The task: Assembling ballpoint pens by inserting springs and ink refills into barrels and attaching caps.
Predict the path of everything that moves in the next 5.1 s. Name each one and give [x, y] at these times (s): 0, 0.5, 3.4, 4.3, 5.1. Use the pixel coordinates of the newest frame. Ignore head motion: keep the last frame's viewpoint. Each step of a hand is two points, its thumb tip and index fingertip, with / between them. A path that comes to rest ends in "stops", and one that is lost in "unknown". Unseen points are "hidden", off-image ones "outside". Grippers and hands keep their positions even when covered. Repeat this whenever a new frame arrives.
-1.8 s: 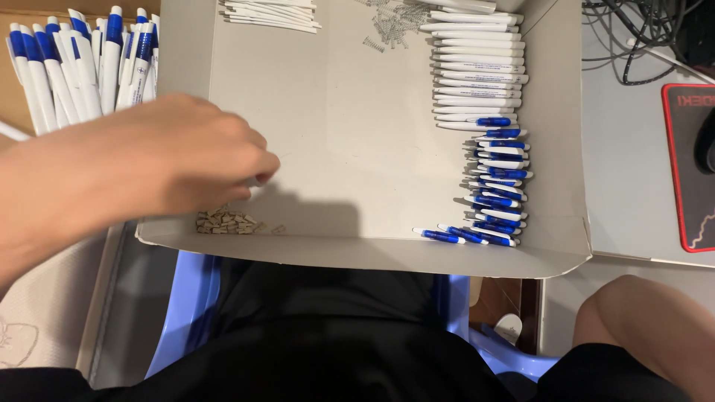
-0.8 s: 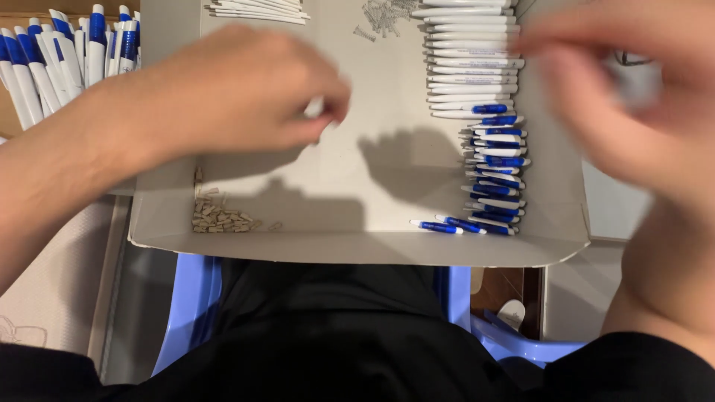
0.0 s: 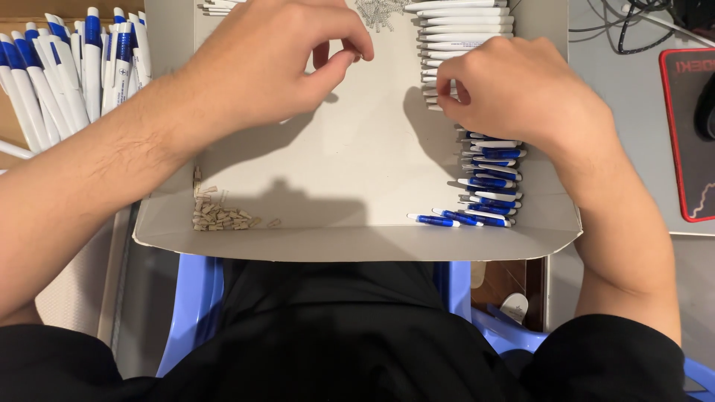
white pen barrel: [435, 107] [430, 107] [430, 124] [438, 120] [438, 120]
thin white ink refill: hidden hidden hidden [421, 11] outside
small beige plastic piece: [360, 57] [348, 64] hidden [333, 45] [292, 87]
left hand: [336, 57]/[365, 62] [339, 70]/[335, 68] [247, 27]/[262, 29] [326, 49]/[324, 54] [273, 73]/[281, 84]
right hand: [460, 95]/[468, 111] [450, 94]/[440, 110] [423, 124]/[428, 124] outside outside

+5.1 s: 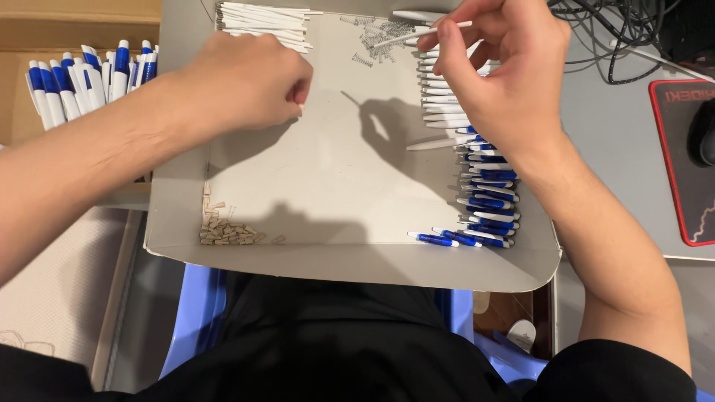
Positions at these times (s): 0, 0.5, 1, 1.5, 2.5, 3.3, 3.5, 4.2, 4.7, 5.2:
thin white ink refill: [422, 33] [457, 19] [426, 15] [411, 19] [374, 60] [369, 61] [384, 37] [392, 70] [388, 74] [369, 99]
small beige plastic piece: [299, 112] [301, 121] [301, 121] [301, 121] [301, 121] [301, 121] [301, 121] [299, 106] [298, 94] [348, 107]
small metal spring: [362, 59] [362, 59] [353, 45] [344, 30] [327, 74] [354, 41] [371, 10] [359, 52] [356, 73] [354, 103]
small metal spring: hidden hidden hidden [344, 36] [320, 83] [337, 68] [341, 67] [352, 36] stops
left hand: [282, 98]/[290, 109] [346, 48]/[352, 49] [342, 47]/[346, 52] [321, 28]/[324, 33] [298, 77]/[302, 81] [352, 83]/[348, 46] [332, 63]/[336, 54] [310, 131]/[302, 111] [282, 85]/[300, 82] [339, 107]/[347, 121]
right hand: [446, 21]/[464, 26] [455, 19]/[453, 18] [479, 8]/[460, 35] [483, 9]/[490, 49] [446, 35]/[416, 46] [398, 96]/[390, 85] [406, 80]/[400, 72] [409, 86]/[402, 85] [413, 80]/[387, 79] [399, 98]/[372, 95]

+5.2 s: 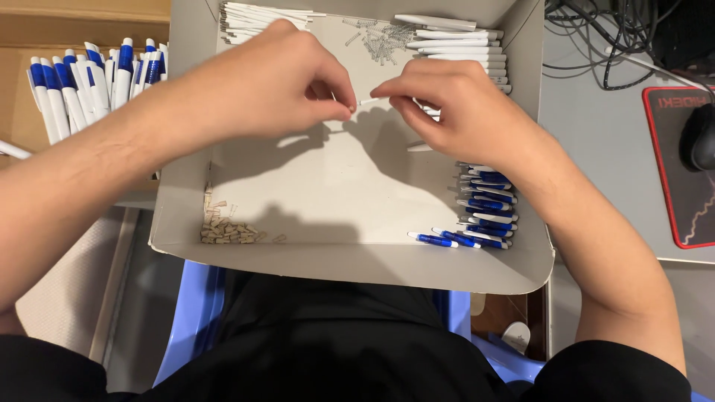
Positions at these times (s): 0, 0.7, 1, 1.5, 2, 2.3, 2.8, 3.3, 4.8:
white pen barrel: [420, 147] [416, 151] [410, 122] [396, 54] [391, 88] [384, 92] [392, 108] [379, 123] [341, 158]
thin white ink refill: [372, 100] [361, 17] [346, 4] [349, 22] [353, 40] [347, 19] [379, 28] [366, 42] hidden
blue pen cap with white clip: [435, 240] [435, 240] [435, 240] [435, 240] [435, 240] [435, 240] [435, 240] [435, 240] [423, 230]
small beige plastic piece: [352, 108] [339, 65] [338, 38] [328, 13] [341, 25] [353, 51] [366, 87] [376, 105] [372, 114]
small metal spring: [355, 105] hidden hidden hidden [357, 48] hidden hidden hidden hidden
left hand: [343, 108]/[350, 122] [340, 72]/[343, 71] [341, 47]/[348, 39] [331, 29]/[332, 24] [348, 37]/[348, 23] [353, 53]/[363, 46] [369, 92]/[377, 86] [374, 108]/[383, 106] [368, 114]/[379, 113]
right hand: [402, 100]/[375, 97] [421, 149]/[424, 153] [403, 116]/[400, 110] [447, 62]/[427, 59] [415, 116]/[408, 118] [405, 124]/[401, 125] [397, 132]/[400, 130] [387, 144]/[378, 127] [420, 243]/[440, 230]

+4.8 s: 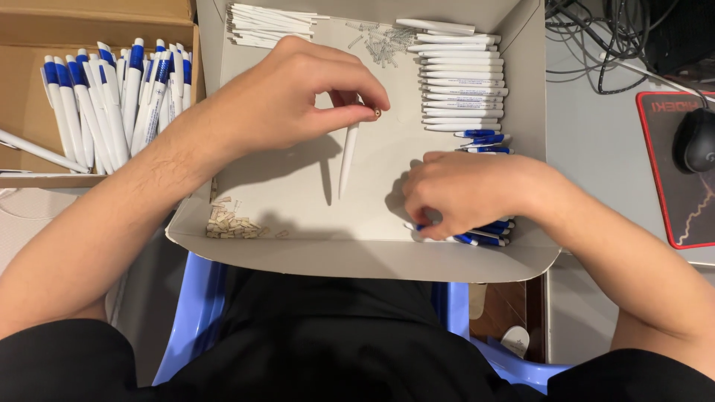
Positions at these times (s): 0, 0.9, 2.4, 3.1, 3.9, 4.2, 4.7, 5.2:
white pen barrel: [349, 154] [344, 152] [355, 140] [344, 100] [354, 110] [359, 114] [373, 109] [358, 125]
blue pen cap with white clip: [425, 229] [388, 133] [410, 109] [413, 105] [405, 112] [403, 115] [406, 112] [390, 122]
small beige plastic piece: [378, 113] [384, 121] [398, 106] hidden hidden hidden hidden hidden
left hand: [374, 114]/[384, 113] [376, 118]/[388, 119] [377, 132]/[369, 99] [374, 100]/[383, 79] [382, 127]/[373, 114] [382, 128]/[377, 119] [368, 119]/[380, 112] [351, 137]/[353, 142]
right hand: [421, 241]/[441, 228] [388, 146]/[394, 134] [405, 118]/[406, 108] [405, 112]/[404, 104] [396, 121]/[392, 112] [390, 125]/[390, 116] [390, 126]/[406, 109] [398, 132]/[379, 117]

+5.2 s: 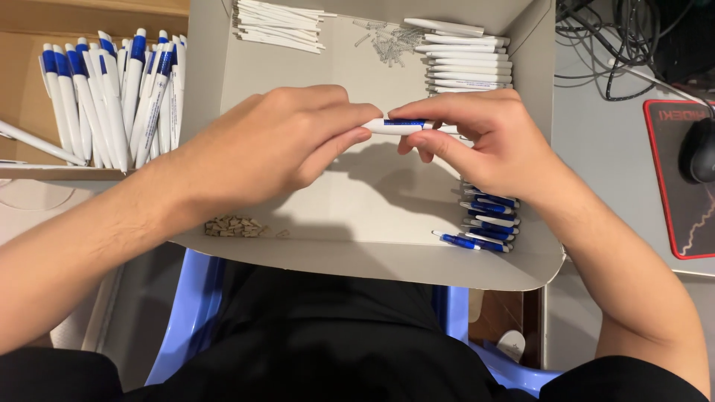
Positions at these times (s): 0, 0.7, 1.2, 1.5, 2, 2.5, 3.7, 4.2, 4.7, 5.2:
white pen barrel: [369, 126] [368, 138] [370, 131] [366, 127] [374, 135] [369, 131] [363, 141] [367, 132] [369, 127] [371, 140]
blue pen cap with white clip: [403, 124] [392, 136] [396, 132] [400, 124] [397, 135] [398, 128] [390, 139] [397, 130] [398, 125] [394, 142]
left hand: [362, 138]/[363, 143] [331, 150]/[377, 122] [369, 141]/[357, 143] [370, 140]/[351, 144] [368, 149]/[383, 135] [369, 142]/[342, 151] [369, 165]/[380, 134] [367, 144]/[345, 152] [369, 139]/[355, 141] [371, 158]/[373, 142]
right hand: [410, 134]/[391, 119] [403, 132]/[407, 166] [408, 117]/[404, 163] [402, 130]/[393, 133] [405, 124]/[412, 169] [395, 136]/[402, 132] [403, 128]/[408, 160] [395, 139]/[397, 138] [390, 153]/[391, 126] [410, 124]/[425, 161]

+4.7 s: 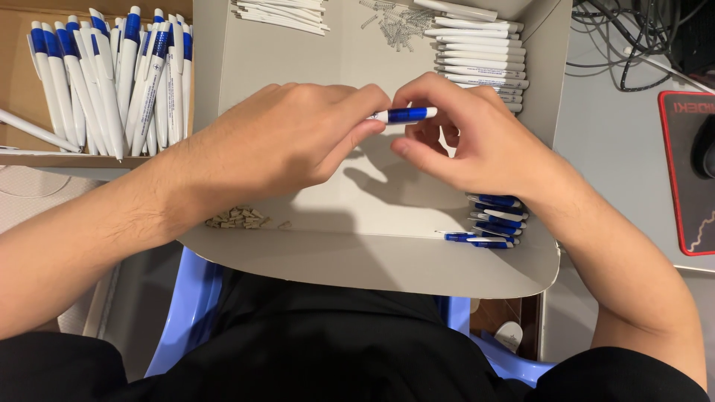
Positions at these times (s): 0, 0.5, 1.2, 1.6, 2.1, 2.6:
white pen barrel: [378, 116] [379, 130] [375, 129] [371, 129] [379, 134] hidden
blue pen cap with white clip: [408, 114] [403, 132] [398, 128] [407, 128] [407, 131] hidden
left hand: [377, 129]/[362, 131] [379, 149]/[381, 132] [377, 142]/[379, 135] [374, 146]/[383, 120] [374, 153]/[364, 149] unknown
right hand: [398, 144]/[400, 115] [420, 114]/[435, 152] [410, 128]/[409, 154] [398, 139]/[403, 139] [406, 135]/[445, 154] [448, 173]/[461, 184]

